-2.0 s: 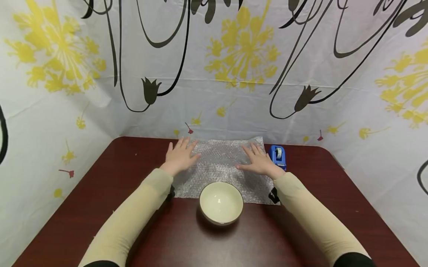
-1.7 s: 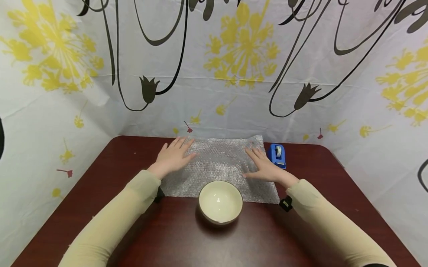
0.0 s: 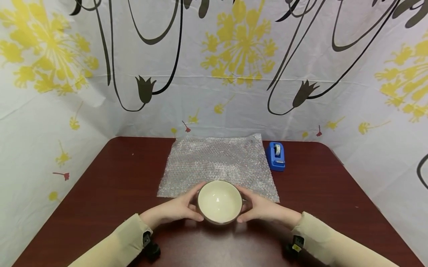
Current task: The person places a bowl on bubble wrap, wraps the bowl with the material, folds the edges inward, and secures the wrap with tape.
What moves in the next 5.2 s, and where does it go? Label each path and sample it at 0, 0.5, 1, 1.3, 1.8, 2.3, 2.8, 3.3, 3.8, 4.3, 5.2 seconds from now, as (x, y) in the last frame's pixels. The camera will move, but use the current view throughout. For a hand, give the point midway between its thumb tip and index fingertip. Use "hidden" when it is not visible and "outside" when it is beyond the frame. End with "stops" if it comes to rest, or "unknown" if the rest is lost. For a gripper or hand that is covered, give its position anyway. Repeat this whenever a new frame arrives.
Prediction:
cream bowl with dark rim: (220, 202) (221, 203) (221, 191) (222, 178) (220, 158) (221, 144) (222, 146) (221, 150) (222, 155) stops
left hand: (208, 200) (209, 199) (210, 189) (210, 177) (210, 159) (213, 146) (216, 147) (216, 150) (216, 155) (216, 155) (214, 159)
right hand: (237, 201) (238, 201) (240, 191) (242, 178) (239, 159) (239, 144) (239, 145) (238, 149) (237, 154) (238, 154) (260, 135)

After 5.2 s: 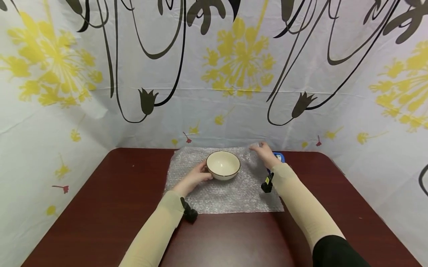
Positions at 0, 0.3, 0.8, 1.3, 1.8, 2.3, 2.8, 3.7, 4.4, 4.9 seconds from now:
left hand: (215, 168) (215, 169) (215, 169) (216, 169) (215, 169) (213, 163) (228, 177) (227, 183) stops
right hand: (261, 144) (256, 147) (250, 141) (229, 161) (227, 174) (227, 174) (222, 164) (251, 163) (251, 174) (245, 166)

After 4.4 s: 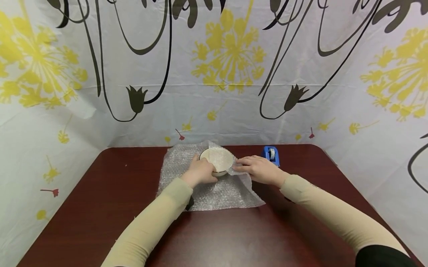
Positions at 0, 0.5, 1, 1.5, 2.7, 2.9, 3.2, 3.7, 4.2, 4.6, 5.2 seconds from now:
bubble wrap sheet: (213, 179) (206, 176) (200, 173) (199, 173) (199, 174) (200, 174) (198, 174) (199, 175) (198, 175) (195, 180) (194, 180)
left hand: (220, 180) (220, 179) (218, 179) (220, 168) (226, 166) (237, 171) (238, 173) (236, 174) (234, 171) (198, 141) (179, 146)
right hand: (244, 170) (238, 162) (232, 158) (233, 161) (230, 154) (230, 154) (229, 155) (229, 159) (230, 162) stops

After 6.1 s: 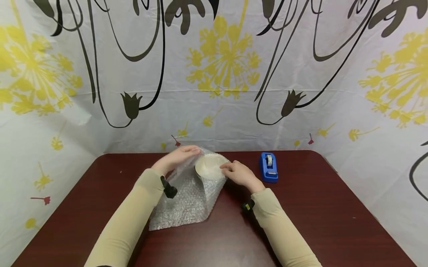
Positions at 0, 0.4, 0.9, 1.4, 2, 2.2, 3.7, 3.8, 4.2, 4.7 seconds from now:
bubble wrap sheet: (191, 185) (197, 185) (202, 186) (203, 186) (201, 186) (201, 186) (211, 174) (211, 170) (213, 167) (214, 166)
left hand: (205, 152) (215, 168) (217, 174) (219, 177) (210, 174) (209, 175) (209, 183) unknown
right hand: (225, 170) (225, 170) (223, 166) (222, 167) (214, 180) (215, 185) (213, 183) (214, 183) (215, 180) (220, 180)

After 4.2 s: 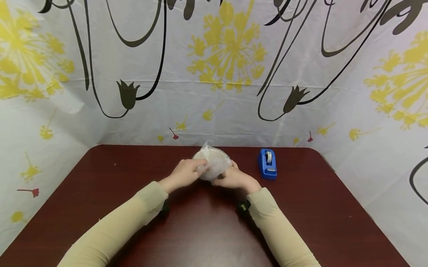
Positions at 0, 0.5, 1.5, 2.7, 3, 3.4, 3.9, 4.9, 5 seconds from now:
left hand: (210, 170) (213, 163) (222, 179) (220, 176) (220, 176) (219, 178) stops
right hand: (215, 177) (220, 177) (219, 178) (215, 164) (216, 166) (216, 169) (218, 174) (278, 159) (278, 159)

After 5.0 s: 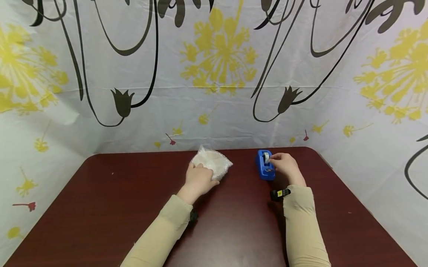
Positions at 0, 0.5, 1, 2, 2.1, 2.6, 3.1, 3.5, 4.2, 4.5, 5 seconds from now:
strip of clear tape: hidden hidden hidden hidden hidden (268, 165) (268, 166) (267, 165) (269, 173) (269, 176) (272, 177)
right hand: (274, 159) (276, 167) (277, 166) (272, 166) (272, 166) (273, 164) (274, 165) (278, 174) (275, 183) (276, 184) (280, 183)

